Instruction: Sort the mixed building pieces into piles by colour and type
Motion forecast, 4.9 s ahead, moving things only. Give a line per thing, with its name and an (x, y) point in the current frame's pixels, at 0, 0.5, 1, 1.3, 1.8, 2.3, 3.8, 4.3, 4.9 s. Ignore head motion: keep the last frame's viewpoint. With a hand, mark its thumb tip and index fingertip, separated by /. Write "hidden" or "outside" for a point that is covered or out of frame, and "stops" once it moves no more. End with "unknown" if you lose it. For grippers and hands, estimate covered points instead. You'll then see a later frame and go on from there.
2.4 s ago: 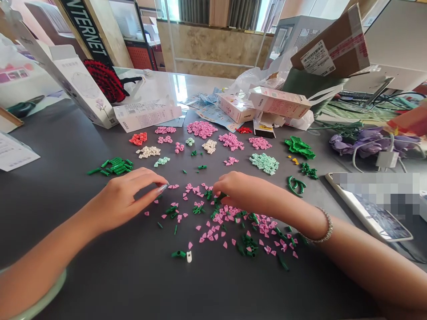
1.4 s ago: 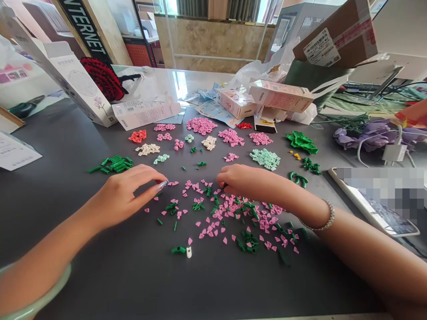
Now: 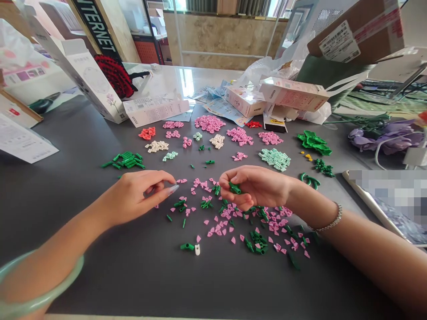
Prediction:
handful of dark green connector pieces: (235, 188) (237, 199) (234, 200) (228, 233) (235, 210) hidden (252, 198) (249, 189) (247, 181)
left hand: (170, 188)/(173, 186) (187, 203)/(171, 206) (185, 199)/(175, 202) (218, 242)/(209, 239) (208, 253)/(196, 246) (196, 249)/(182, 254) (262, 184)/(233, 185) (245, 174)/(214, 179) (222, 154)/(197, 168)
right hand: (230, 187)/(230, 189) (228, 199)/(226, 204) (218, 197)/(223, 207) (202, 201)/(209, 241) (209, 188)/(225, 218) (220, 192)/(216, 196) (231, 174)/(240, 191) (234, 195)/(230, 199) (233, 193)/(234, 193)

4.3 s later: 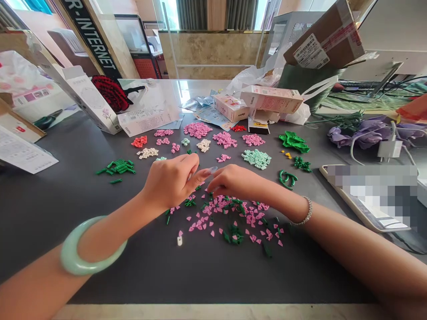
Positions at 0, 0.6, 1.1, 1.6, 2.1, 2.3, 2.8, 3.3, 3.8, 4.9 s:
handful of dark green connector pieces: (221, 186) (221, 178) (239, 152) (237, 172) (243, 177) (245, 179) (251, 184) hidden hidden (258, 187)
left hand: (210, 171)/(189, 178) (192, 155)/(174, 169) (193, 157)/(175, 170) (192, 157)/(176, 170) (198, 162)/(180, 175) (200, 166)/(182, 178) (201, 166)/(184, 179) (199, 167)/(183, 179) (200, 169)/(184, 179) (203, 173)/(185, 182)
right hand: (215, 193)/(211, 197) (208, 190)/(210, 190) (236, 147)/(236, 147) (218, 165)/(228, 174) (239, 198)/(239, 199) (240, 201)/(241, 204) (236, 178)/(242, 183) (230, 176)/(249, 185) (229, 211)/(233, 209) (240, 176)/(251, 179)

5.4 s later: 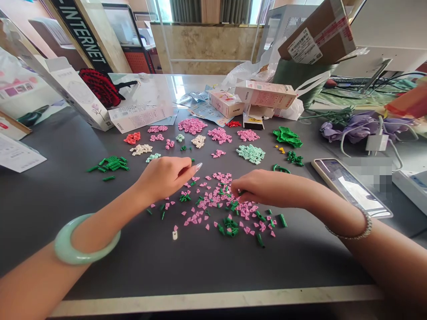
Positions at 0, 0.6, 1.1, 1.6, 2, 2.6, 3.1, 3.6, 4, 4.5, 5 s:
handful of dark green connector pieces: (242, 192) (246, 187) (251, 180) hidden hidden hidden (252, 179) (252, 170) (235, 205) hidden hidden
left hand: (196, 167)/(179, 178) (196, 168)/(179, 178) (197, 168)/(180, 179) (197, 168)/(180, 179) (196, 168)/(179, 178) (195, 167)/(178, 177) (195, 167)/(177, 176) (196, 167)/(178, 178) (194, 166)/(177, 177) (196, 168)/(179, 180) (204, 180)/(189, 187)
right hand: (241, 197)/(242, 203) (233, 207)/(239, 210) (238, 172)/(241, 181) (223, 197)/(243, 203) (237, 217)/(235, 219) (251, 223)/(237, 224) (234, 167)/(235, 172) (242, 147)/(245, 168) (219, 214)/(240, 220) (236, 236)/(242, 245) (239, 207)/(258, 221)

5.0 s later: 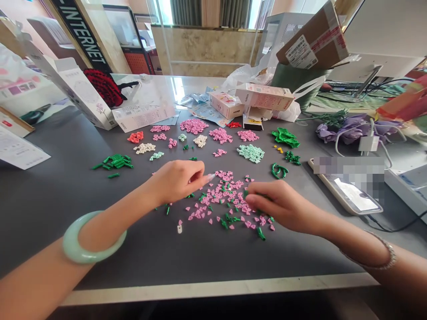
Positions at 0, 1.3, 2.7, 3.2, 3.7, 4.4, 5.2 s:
handful of dark green connector pieces: hidden (331, 209) (327, 206) (298, 191) (290, 191) (294, 188) (284, 206)
left hand: (208, 176)/(193, 182) (242, 210)/(224, 216) (308, 154)/(289, 159) (253, 226)/(244, 216) (267, 236)/(260, 232) (267, 207)/(260, 211) (272, 194)/(265, 198)
right hand: (242, 199)/(259, 212) (312, 192)/(320, 211) (312, 189)/(315, 205) (279, 192)/(292, 204) (274, 192)/(283, 203) (279, 188)/(289, 200) (256, 191)/(270, 201)

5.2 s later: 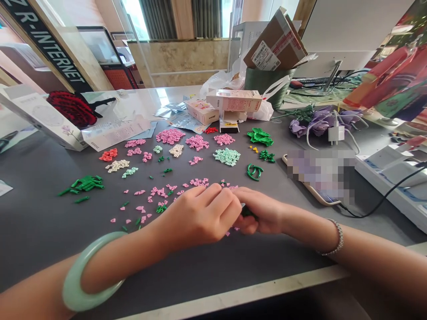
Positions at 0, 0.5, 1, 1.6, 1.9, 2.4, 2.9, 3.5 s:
handful of dark green connector pieces: (246, 212) (215, 215) (185, 218) (198, 197) (249, 178) (270, 183) (280, 206) (278, 205)
left hand: (228, 203)/(226, 206) (203, 193)/(204, 194) (161, 205)/(166, 207) (145, 163)/(143, 161) (168, 171)/(159, 169) (172, 167)/(165, 172) (241, 211)/(235, 209) (199, 218)/(194, 221)
right hand: (219, 200)/(234, 208) (192, 179)/(210, 193) (157, 196)/(172, 208) (184, 187)/(186, 196) (234, 170)/(240, 175) (254, 171)/(263, 182) (263, 194)/(271, 205) (262, 194)/(267, 205)

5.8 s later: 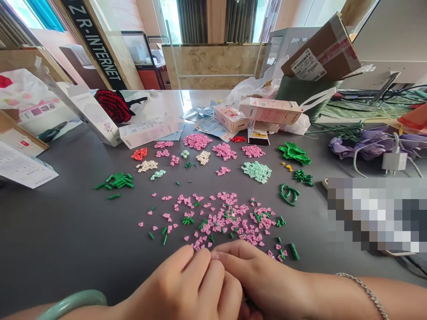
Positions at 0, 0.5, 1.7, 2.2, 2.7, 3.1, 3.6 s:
handful of dark green connector pieces: (250, 302) (232, 270) (189, 173) hidden hidden hidden hidden
left hand: (242, 301)/(220, 292) (192, 243)/(194, 245) (174, 256)/(191, 213) (172, 255)/(188, 214) (173, 249)/(187, 212) (169, 240)/(184, 212) (129, 191)/(144, 190)
right hand: (200, 257)/(214, 282) (210, 253)/(215, 265) (183, 167)/(186, 174) (169, 183)/(173, 185) (172, 183)/(175, 183) stops

